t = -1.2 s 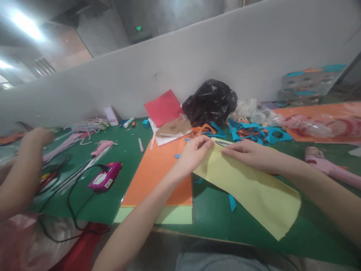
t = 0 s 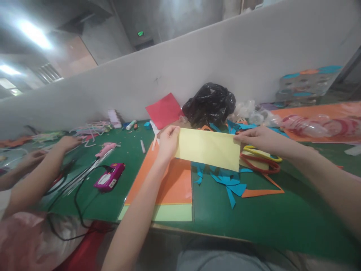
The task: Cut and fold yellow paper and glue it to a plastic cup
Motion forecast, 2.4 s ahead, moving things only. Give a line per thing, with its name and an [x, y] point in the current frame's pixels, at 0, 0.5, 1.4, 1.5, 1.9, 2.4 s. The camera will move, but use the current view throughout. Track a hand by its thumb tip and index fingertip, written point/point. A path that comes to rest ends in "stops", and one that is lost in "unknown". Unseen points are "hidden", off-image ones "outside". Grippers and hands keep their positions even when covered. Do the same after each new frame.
yellow paper sheet: [206, 148] [215, 143] [216, 151] [216, 150] [213, 147] [207, 136]
left hand: [179, 128]/[181, 133] [181, 131]/[182, 138] [210, 165]/[208, 151] [208, 160]/[206, 153] [198, 147]/[197, 150] [180, 129]/[183, 134]

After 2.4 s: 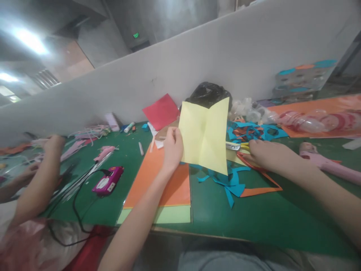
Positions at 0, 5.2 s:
yellow paper sheet: [204, 135] [192, 125]
scissors with red and yellow handles: [243, 151] [233, 149]
right hand: [242, 153]/[253, 152] [229, 151]/[234, 155]

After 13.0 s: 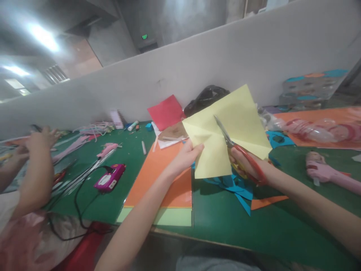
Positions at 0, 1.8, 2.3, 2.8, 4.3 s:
yellow paper sheet: [223, 135] [211, 149] [210, 148] [210, 150] [215, 157]
scissors with red and yellow handles: hidden [239, 150] [240, 149] hidden [230, 153]
left hand: [205, 145]/[208, 135] [207, 151]/[213, 143] [208, 150]/[213, 144] [208, 151]/[213, 145] [211, 154]/[212, 144]

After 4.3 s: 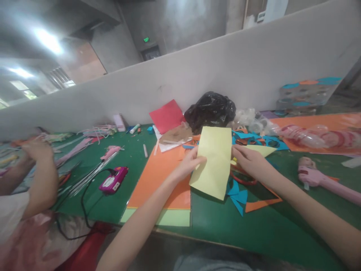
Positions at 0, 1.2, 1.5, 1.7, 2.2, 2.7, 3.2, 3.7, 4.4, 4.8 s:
yellow paper sheet: [213, 161] [221, 177] [217, 180] [218, 187] [219, 192] [222, 209] [228, 210] [212, 175] [223, 174] [229, 172]
left hand: [209, 159]/[210, 149] [206, 148]/[209, 150] [206, 149]/[206, 149] [211, 153]/[212, 152] [211, 151]/[211, 158] [219, 158]/[213, 165] [216, 156]/[211, 163] [190, 141]/[190, 149] [192, 145]/[195, 143] [194, 145]/[196, 145]
right hand: [230, 150]/[228, 157] [221, 158]/[231, 168] [220, 162]/[232, 172] [218, 163]/[232, 173] [216, 164]/[230, 174] [214, 168]/[231, 176] [215, 166]/[228, 174] [220, 162]/[233, 173] [223, 159]/[230, 166] [226, 157]/[234, 164]

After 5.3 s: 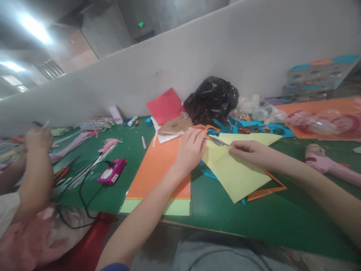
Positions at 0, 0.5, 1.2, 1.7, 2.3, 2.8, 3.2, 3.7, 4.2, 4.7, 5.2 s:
yellow paper sheet: [236, 171] [229, 152] [200, 128] [215, 117] [195, 111] [189, 111] [190, 111] [189, 114] [189, 107] [200, 109] [203, 111]
scissors with red and yellow handles: [225, 145] [229, 148] [233, 151] [233, 150] [236, 142] [238, 143] [254, 136] [261, 136] [248, 142] [231, 149] [231, 150]
left hand: [204, 141]/[208, 133] [205, 145]/[200, 151] [200, 137]/[198, 136] [198, 141]/[197, 139] [194, 135]/[192, 135] [191, 134]/[189, 133] [192, 135]/[190, 133] [193, 135]/[191, 132] [192, 131]/[189, 132] [201, 134]/[197, 135] [202, 136]/[200, 142]
right hand: [226, 151]/[233, 158] [240, 129]/[237, 141] [236, 157]/[243, 155] [238, 155]/[245, 155] [229, 146]/[237, 144] [229, 141]/[237, 152] [251, 117]/[242, 135] [256, 115]/[251, 138] unknown

